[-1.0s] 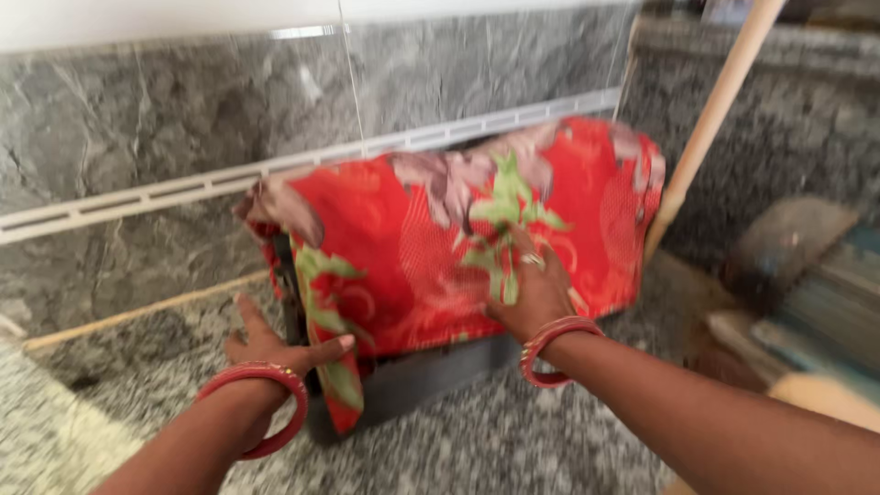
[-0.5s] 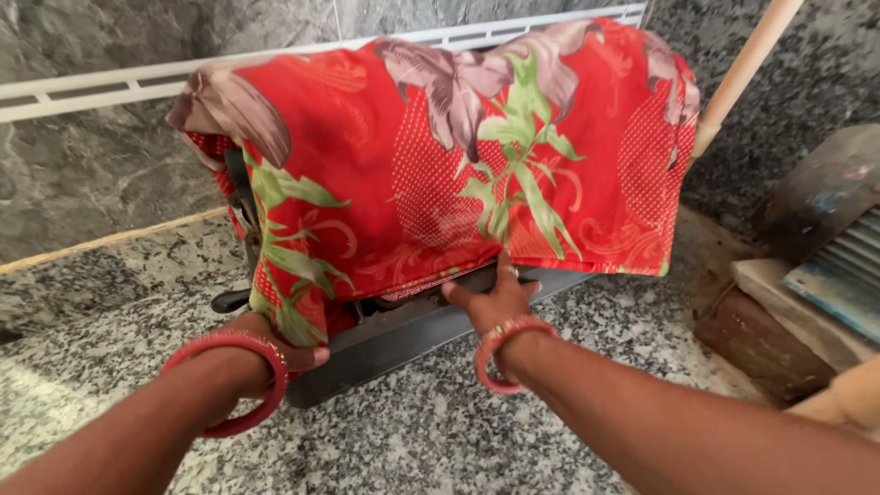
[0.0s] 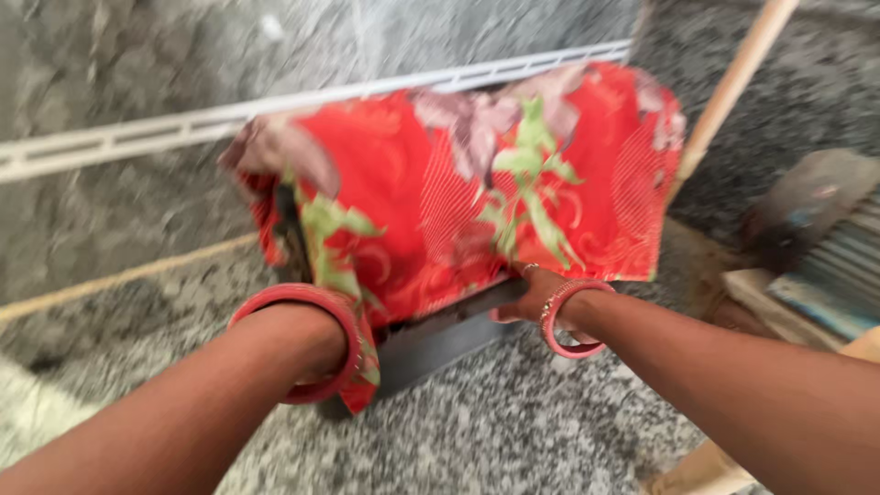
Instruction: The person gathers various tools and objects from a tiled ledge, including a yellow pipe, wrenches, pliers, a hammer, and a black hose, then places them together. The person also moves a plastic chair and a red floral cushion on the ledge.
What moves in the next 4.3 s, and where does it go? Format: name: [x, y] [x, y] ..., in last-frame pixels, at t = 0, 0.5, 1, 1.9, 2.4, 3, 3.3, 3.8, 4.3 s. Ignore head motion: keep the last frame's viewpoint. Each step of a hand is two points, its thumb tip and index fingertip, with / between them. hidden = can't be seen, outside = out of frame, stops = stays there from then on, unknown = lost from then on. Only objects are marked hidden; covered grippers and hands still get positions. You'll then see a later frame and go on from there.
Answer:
case covered in red floral cloth: [454, 227] [650, 242] [650, 242] [650, 242] [650, 242] [650, 242] [650, 242] [650, 242] hidden
left hand: [388, 369]/[367, 309] [686, 411]/[643, 315] unknown
right hand: [495, 319]/[507, 260] [759, 427]/[733, 260] unknown

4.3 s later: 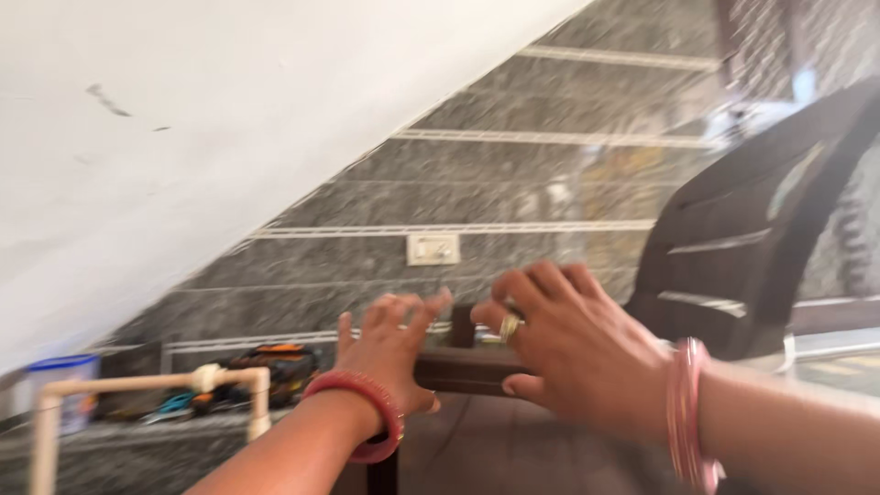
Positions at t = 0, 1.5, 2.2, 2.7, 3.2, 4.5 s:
dark brown plastic armchair: [633, 385] [474, 383] [421, 407] [417, 403] [421, 356] [371, 319]
left hand: [424, 414]/[436, 307] [133, 422]/[205, 346] [197, 477]/[260, 395] [175, 439]/[195, 397] outside/[172, 408] [109, 332]/[92, 332]
right hand: [517, 391]/[485, 326] [280, 476]/[302, 369] [451, 473]/[452, 347] outside/[389, 340] [135, 483]/[143, 414] [357, 256]/[333, 66]

